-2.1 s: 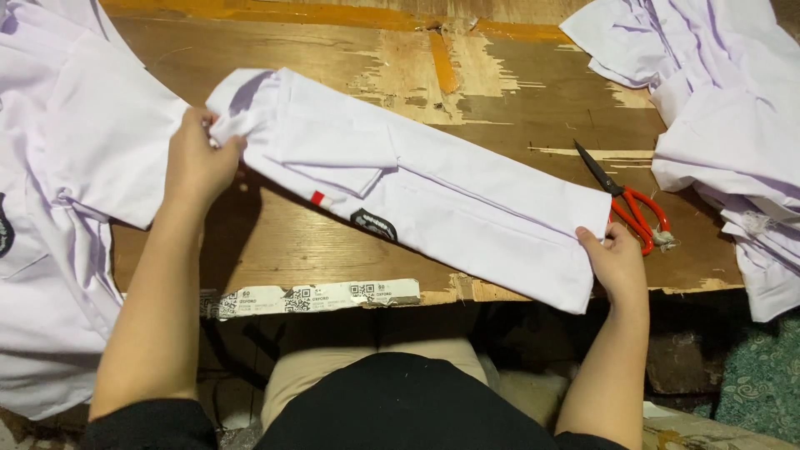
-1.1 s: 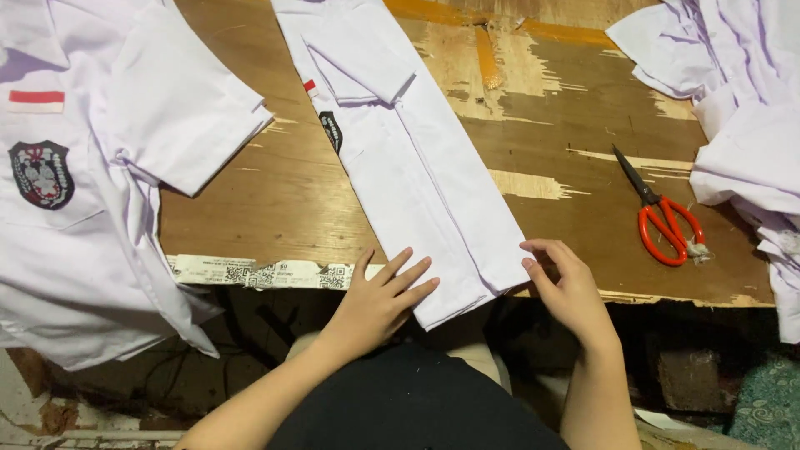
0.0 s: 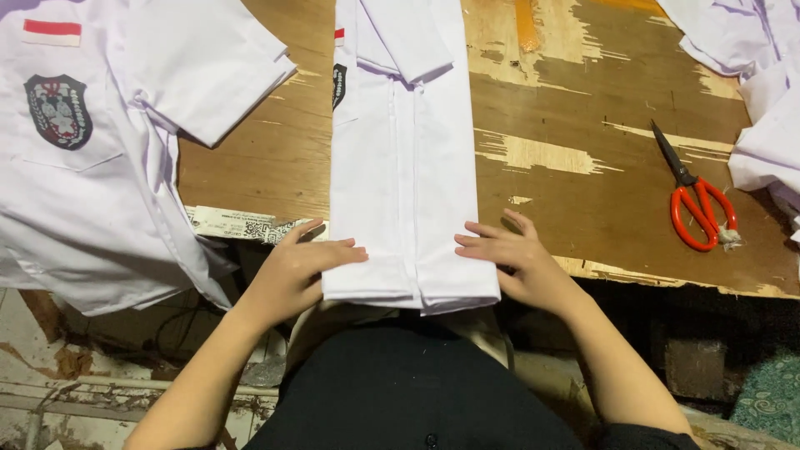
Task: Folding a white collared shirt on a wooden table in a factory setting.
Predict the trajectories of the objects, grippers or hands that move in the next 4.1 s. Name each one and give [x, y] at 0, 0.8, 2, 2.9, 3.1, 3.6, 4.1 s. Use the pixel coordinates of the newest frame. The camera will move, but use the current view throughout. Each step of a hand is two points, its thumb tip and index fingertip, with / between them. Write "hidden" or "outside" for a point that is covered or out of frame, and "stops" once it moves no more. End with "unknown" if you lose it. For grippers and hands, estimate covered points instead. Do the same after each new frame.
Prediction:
folded white collared shirt: [402, 138] [402, 100] [399, 91] [403, 92] [399, 105] [398, 139] [397, 170]
left hand: [337, 275]/[362, 258] [361, 168]/[333, 143] [405, 209]/[409, 166] [356, 271]/[366, 199] [334, 253]/[355, 224] [339, 252]/[364, 235] [323, 277]/[347, 274]
right hand: [477, 265]/[459, 255] [462, 199]/[492, 152] [409, 207]/[410, 164] [459, 235]/[446, 200] [465, 242]/[446, 217] [476, 274]/[455, 221] [476, 275]/[460, 257]

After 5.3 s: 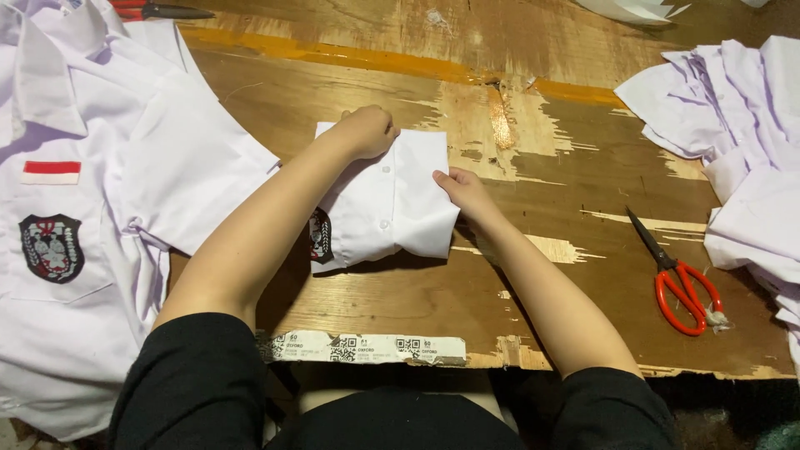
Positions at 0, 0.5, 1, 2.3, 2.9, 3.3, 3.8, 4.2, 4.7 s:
folded white collared shirt: [385, 198] [383, 200] [382, 202] [379, 209] [378, 211] [378, 213] [377, 224] [376, 209] [380, 209]
left hand: [394, 130]/[391, 134] [386, 132]/[383, 134] [406, 148]/[380, 135] [323, 259]/[307, 240] [317, 271]/[292, 241] [331, 278]/[296, 246] [360, 262]/[340, 220] [369, 257]/[373, 219] [372, 159]/[372, 137]
right hand: [433, 172]/[428, 179] [437, 169]/[433, 180] [440, 225]/[451, 199] [445, 259]/[455, 241] [440, 263]/[452, 249] [435, 266]/[456, 246] [421, 248]/[429, 227] [369, 251]/[373, 215] [376, 173]/[383, 143]

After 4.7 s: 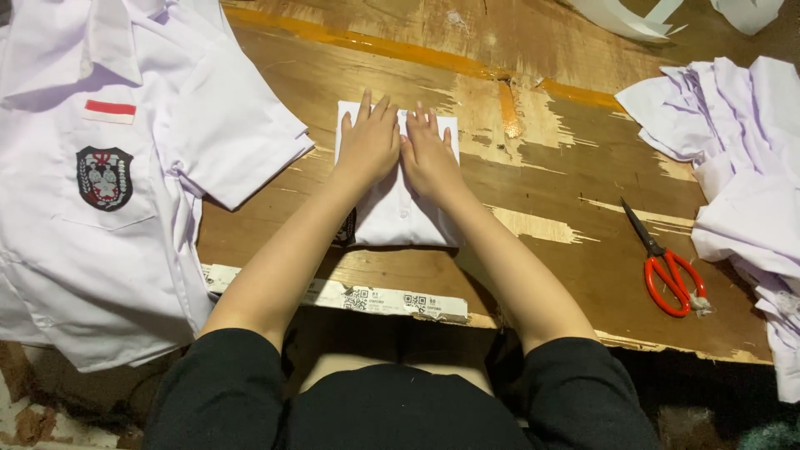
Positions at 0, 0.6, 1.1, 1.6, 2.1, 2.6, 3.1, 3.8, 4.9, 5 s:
folded white collared shirt: [399, 175] [393, 194] [391, 204] [456, 152] [444, 216] [439, 216] stops
left hand: [396, 127]/[397, 110] [387, 134]/[370, 119] [363, 153]/[363, 137] [409, 91]/[362, 26] [391, 216]/[361, 179] [383, 262]/[376, 239] [384, 234]/[376, 232] [387, 189]/[385, 199] [394, 172]/[392, 171] [398, 169]/[397, 169]
right hand: [400, 138]/[407, 114] [394, 157]/[393, 131] [341, 256]/[387, 176] [479, 168]/[494, 137] [485, 206]/[512, 186] [492, 268]/[501, 270] [496, 251]/[502, 246] [498, 217]/[493, 221] [490, 185]/[488, 181] [490, 182]/[489, 177]

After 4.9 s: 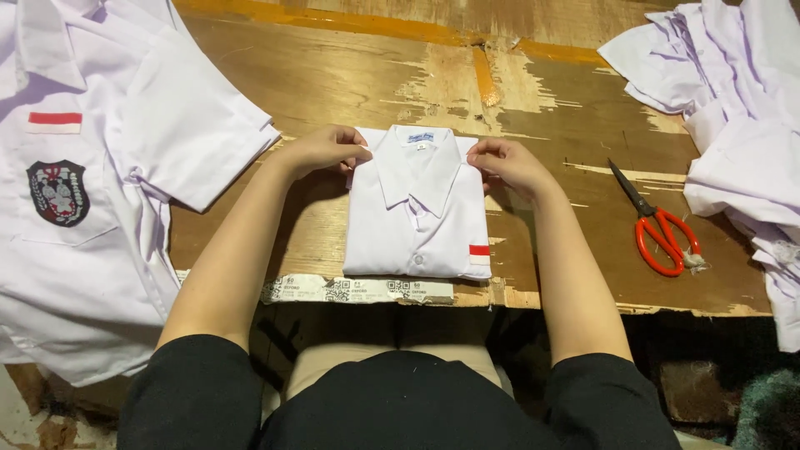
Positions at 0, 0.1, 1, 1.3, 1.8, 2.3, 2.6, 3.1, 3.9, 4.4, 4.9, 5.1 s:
folded white collared shirt: [418, 204] [418, 202] [417, 203] [416, 202] [416, 203] [418, 202] [416, 202] [417, 201] [417, 209] [417, 211] [416, 216] [417, 220]
left hand: [367, 156]/[366, 155] [371, 153]/[370, 152] [375, 151]/[372, 147] [367, 148]/[357, 140] [359, 167]/[360, 174] [365, 171]/[361, 157] [367, 172]/[359, 157] [366, 150]/[361, 155] [356, 216]/[359, 227] [346, 236]/[338, 225] [345, 267]/[339, 243] [348, 279]/[341, 254]
right hand: [470, 160]/[468, 156] [469, 156]/[469, 151] [465, 157]/[468, 151] [466, 159]/[468, 149] [481, 172]/[475, 176] [478, 174]/[478, 176] [479, 175]/[482, 178] [481, 164]/[479, 170] [483, 230]/[481, 221] [496, 248]/[497, 243] [486, 282]/[484, 281] [484, 288]/[480, 294]

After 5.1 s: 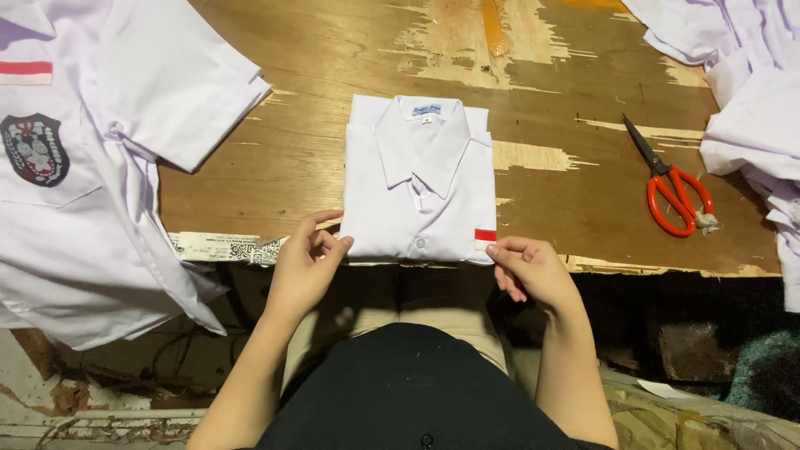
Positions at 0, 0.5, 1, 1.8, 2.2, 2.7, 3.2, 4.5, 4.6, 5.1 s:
left hand: [348, 242]/[341, 216] [350, 227]/[326, 198] [419, 183]/[387, 139] [348, 157]/[346, 150] [352, 157]/[345, 158] [350, 154]/[345, 154] [350, 150]/[344, 153] [404, 104]/[395, 90] [419, 94]/[407, 91] [417, 109]/[417, 108]
right hand: [490, 251]/[485, 257] [501, 243]/[504, 251] [427, 187]/[451, 154] [493, 175]/[488, 161] [485, 176]/[486, 179] [487, 167]/[488, 172] [493, 172]/[495, 175] [472, 112]/[477, 105] [457, 109]/[456, 111] [446, 119]/[452, 119]

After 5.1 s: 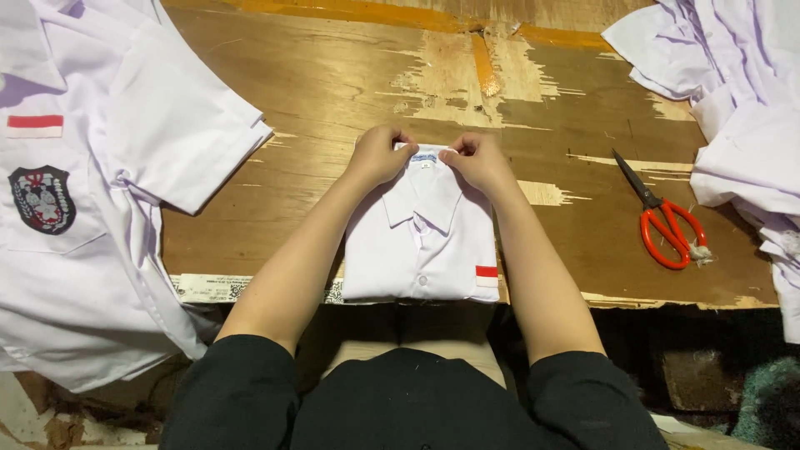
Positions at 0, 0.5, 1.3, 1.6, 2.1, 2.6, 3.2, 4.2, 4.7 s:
left hand: [414, 147]/[413, 145] [419, 145]/[410, 146] [420, 201]/[394, 164] [417, 206]/[393, 168] [407, 242]/[382, 196] [375, 249]/[353, 212] [342, 288]/[337, 286] [353, 292]/[360, 293] [348, 295]/[346, 301]
right hand: [442, 157]/[447, 156] [441, 135]/[455, 161] [425, 188]/[443, 161] [418, 194]/[438, 165] [429, 232]/[464, 194] [476, 245]/[503, 220] [497, 296]/[498, 294] [492, 303]/[485, 294] [494, 304]/[489, 300]

